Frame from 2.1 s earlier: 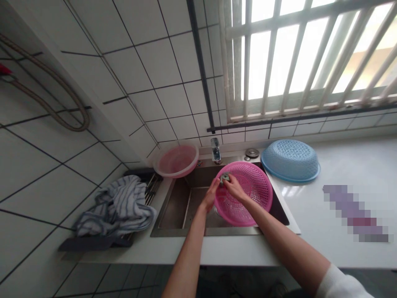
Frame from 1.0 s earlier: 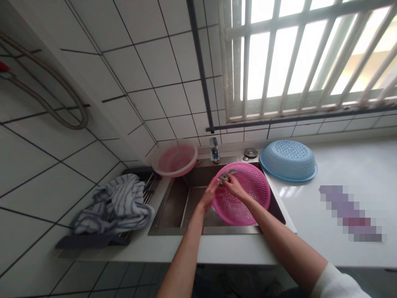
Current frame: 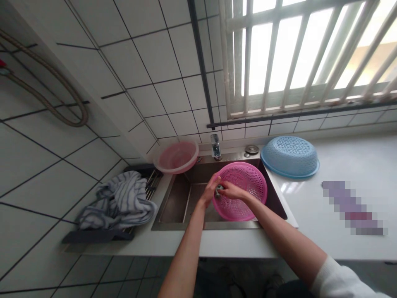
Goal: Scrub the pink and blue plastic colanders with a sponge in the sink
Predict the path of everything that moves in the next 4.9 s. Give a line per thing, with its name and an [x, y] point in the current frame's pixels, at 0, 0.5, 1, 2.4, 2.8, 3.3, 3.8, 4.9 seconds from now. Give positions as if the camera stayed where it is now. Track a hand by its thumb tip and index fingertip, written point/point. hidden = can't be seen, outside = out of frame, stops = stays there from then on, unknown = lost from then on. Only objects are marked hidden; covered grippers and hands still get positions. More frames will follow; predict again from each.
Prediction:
gray-green scouring sponge: [218, 190] [226, 173] [227, 173] [223, 178] [224, 177] [218, 192] [218, 186] [219, 183]
right hand: [219, 188]/[218, 188] [222, 178]/[222, 178] [222, 179]/[222, 179] [220, 185]/[219, 184] [221, 184]/[220, 184] [220, 190]/[218, 191] [219, 185]/[219, 185] [219, 186]/[218, 186]

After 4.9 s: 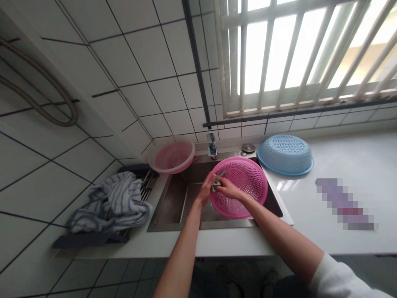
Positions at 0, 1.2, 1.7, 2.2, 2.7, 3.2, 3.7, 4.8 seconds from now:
gray-green scouring sponge: [216, 183] [220, 177] [213, 187] [218, 179] [214, 191] [221, 175] [224, 171] [217, 190]
right hand: [215, 186]/[215, 186] [217, 183]/[216, 183] [214, 186]/[213, 185] [217, 185]/[215, 184] [215, 189]/[214, 188] [220, 179]/[219, 178] [221, 176]/[220, 175] [218, 189]/[216, 189]

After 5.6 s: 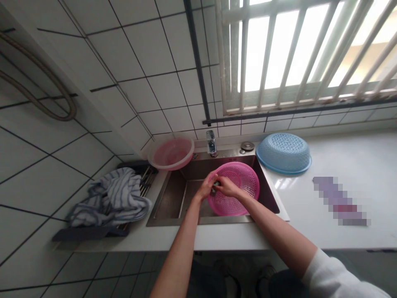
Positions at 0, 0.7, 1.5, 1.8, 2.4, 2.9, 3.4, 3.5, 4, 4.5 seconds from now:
pink plastic colander: [233, 190] [237, 185] [236, 183] [239, 184] [235, 185] [236, 186] [235, 183] [239, 185] [240, 185] [236, 186]
gray-green scouring sponge: [215, 186] [219, 177] [215, 182] [220, 172] [218, 175] [213, 185] [214, 180] [222, 171] [222, 170] [214, 184]
right hand: [215, 184]/[214, 184] [216, 181]/[214, 181] [214, 181]/[214, 182] [216, 176]/[216, 177] [216, 177]/[216, 177] [213, 186]/[212, 185] [214, 180]/[215, 181] [218, 174]/[219, 175] [218, 176]/[218, 177] [214, 184]/[214, 184]

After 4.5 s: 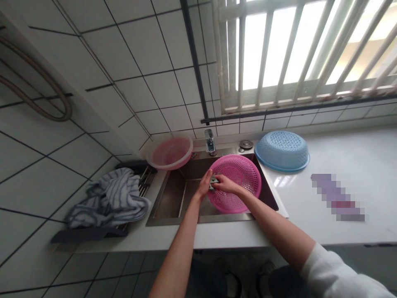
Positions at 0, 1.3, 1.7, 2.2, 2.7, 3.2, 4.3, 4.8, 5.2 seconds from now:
gray-green scouring sponge: [213, 182] [216, 174] [220, 169] [222, 168] [222, 169] [222, 168] [220, 169] [217, 173] [220, 171]
right hand: [213, 182]/[213, 182] [216, 177]/[216, 178] [217, 173]/[218, 174] [219, 171]/[220, 172] [220, 170]/[221, 171] [220, 170]/[220, 171] [216, 174]/[216, 174] stops

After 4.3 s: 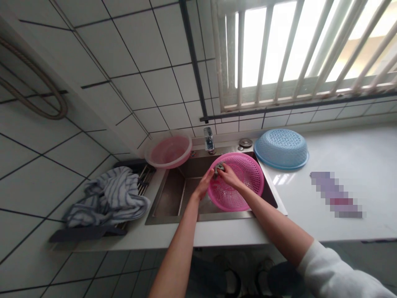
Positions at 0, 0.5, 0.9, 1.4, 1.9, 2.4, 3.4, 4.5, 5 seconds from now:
gray-green scouring sponge: [219, 168] [216, 172] [219, 169] [214, 179] [212, 182] [221, 166] [211, 180] stops
right hand: [215, 173]/[215, 173] [213, 177]/[213, 177] [215, 175]/[215, 175] [213, 180]/[212, 180] [212, 182]/[211, 181] [216, 171]/[216, 171] [212, 180]/[211, 179] stops

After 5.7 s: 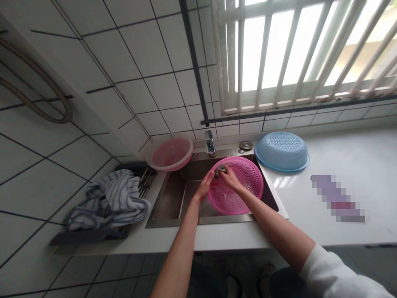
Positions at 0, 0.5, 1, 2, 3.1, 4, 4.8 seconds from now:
gray-green scouring sponge: [221, 170] [221, 171] [213, 183] [212, 184] [214, 182] [220, 171] [219, 171]
right hand: [218, 173]/[217, 173] [217, 175]/[217, 176] [213, 184]/[213, 184] [212, 186]/[210, 185] [213, 183]/[212, 183] [217, 174]/[217, 175] [217, 174]/[218, 175]

